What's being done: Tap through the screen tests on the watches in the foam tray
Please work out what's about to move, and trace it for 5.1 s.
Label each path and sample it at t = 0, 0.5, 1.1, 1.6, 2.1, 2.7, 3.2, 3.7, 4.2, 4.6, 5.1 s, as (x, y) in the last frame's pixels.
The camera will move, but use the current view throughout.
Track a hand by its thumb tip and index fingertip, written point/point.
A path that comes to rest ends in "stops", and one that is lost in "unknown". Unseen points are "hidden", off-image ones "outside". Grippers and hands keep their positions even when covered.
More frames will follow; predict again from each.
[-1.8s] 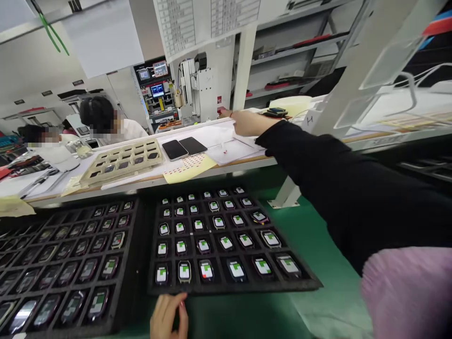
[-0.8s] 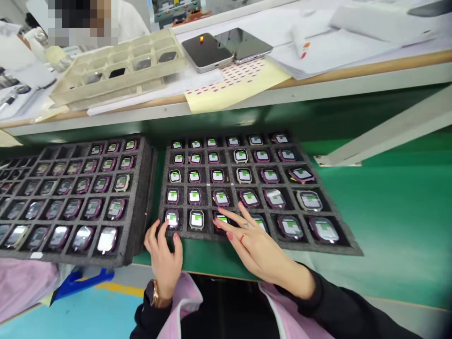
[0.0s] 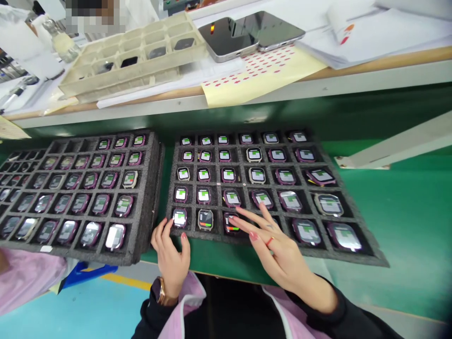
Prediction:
left hand: (180, 234)/(171, 220) (181, 232)/(174, 219) (180, 234)/(171, 220) (225, 252)/(235, 246) (228, 246)/(236, 243) (227, 244)/(235, 242) (227, 244)/(237, 242) (227, 245)/(238, 243) (227, 250)/(237, 247) (226, 254)/(237, 251) (225, 257)/(236, 255)
right hand: (252, 235)/(232, 221) (296, 243)/(274, 225) (313, 247)/(292, 228) (316, 246)/(292, 227) (359, 249)/(327, 232) (430, 261)/(384, 236) (395, 222)/(354, 204) (346, 212)/(313, 197) (303, 208)/(275, 197) (282, 204)/(258, 193) (241, 204)/(222, 197)

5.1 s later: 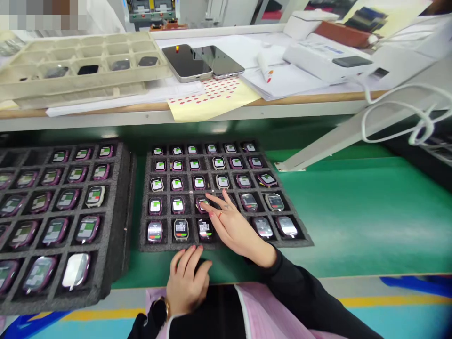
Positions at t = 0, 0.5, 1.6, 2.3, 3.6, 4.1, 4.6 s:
purple smartwatch: (202, 204) (202, 204) (202, 204) (215, 200) (213, 212) (203, 210) (203, 210)
left hand: (202, 267)/(211, 262) (201, 271)/(209, 266) (205, 211)/(202, 200) (231, 208)/(222, 194) (213, 223)/(214, 199) (157, 228)/(159, 213) (153, 224)/(152, 208)
right hand: (211, 213)/(195, 207) (195, 213)/(181, 206) (244, 208)/(224, 208) (251, 212)/(227, 204) (226, 227)/(215, 202) (201, 209)/(197, 193) (191, 194)/(185, 190)

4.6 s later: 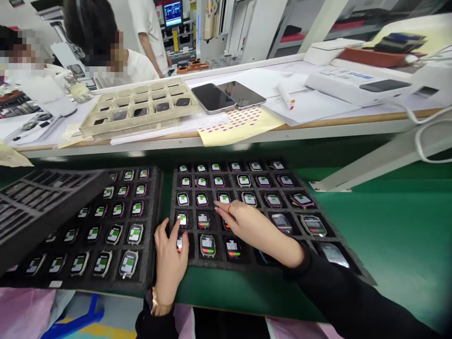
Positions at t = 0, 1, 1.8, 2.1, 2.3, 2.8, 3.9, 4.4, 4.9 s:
black foam tray of watches: (242, 214) (242, 214) (242, 214) (240, 210) (234, 207) (239, 217) (253, 232) stops
purple smartwatch: (302, 200) (302, 200) (302, 200) (302, 200) (302, 200) (302, 200) (317, 222) (315, 226) (308, 230)
left hand: (182, 235)/(181, 219) (180, 259)/(168, 239) (180, 259)/(163, 239) (177, 257)/(162, 236) (172, 252)/(163, 234) (169, 263)/(163, 244) (241, 241)/(235, 226) (348, 252)/(326, 214) (310, 255)/(305, 218)
right hand: (220, 208)/(212, 205) (201, 207)/(187, 198) (275, 218)/(261, 199) (353, 233)/(335, 216) (346, 235)/(325, 219) (356, 257)/(336, 234) (321, 209)/(332, 225) (337, 216)/(315, 215) (334, 227)/(305, 218)

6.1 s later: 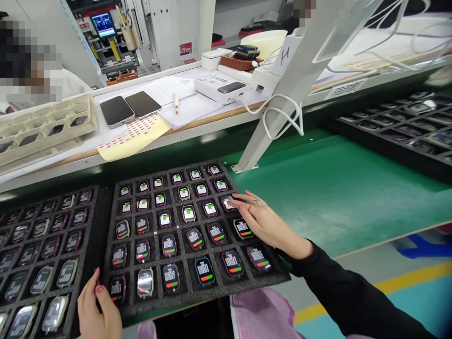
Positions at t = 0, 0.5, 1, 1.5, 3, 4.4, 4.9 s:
left hand: (102, 284)/(97, 267) (96, 293)/(95, 274) (96, 294)/(98, 275) (98, 295)/(100, 276) (99, 290)/(100, 274) (102, 291)/(103, 278) (103, 292)/(106, 278)
right hand: (239, 206)/(225, 204) (219, 212)/(206, 210) (203, 217)/(192, 215) (185, 220)/(175, 220) (224, 190)/(214, 188) (180, 201)/(176, 201) (157, 209)/(151, 207)

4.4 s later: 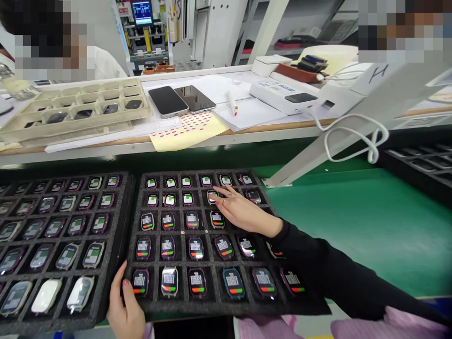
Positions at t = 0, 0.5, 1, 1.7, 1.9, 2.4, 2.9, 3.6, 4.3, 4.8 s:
right hand: (217, 204)/(208, 202) (193, 207)/(182, 203) (180, 203)/(171, 200) (160, 204)/(152, 201) (151, 207)/(146, 206) (150, 191)/(145, 191) (158, 185)/(153, 184) (176, 186)/(170, 184) (191, 186)/(183, 184) (209, 185)/(200, 182)

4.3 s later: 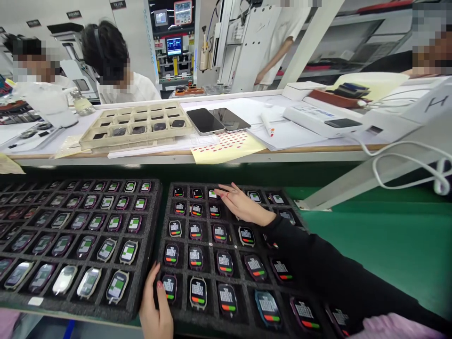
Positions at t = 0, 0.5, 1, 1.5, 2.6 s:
right hand: (222, 197)/(211, 194) (241, 198)/(229, 195) (264, 197)/(249, 193) (270, 197)/(255, 193) (315, 212)/(295, 206)

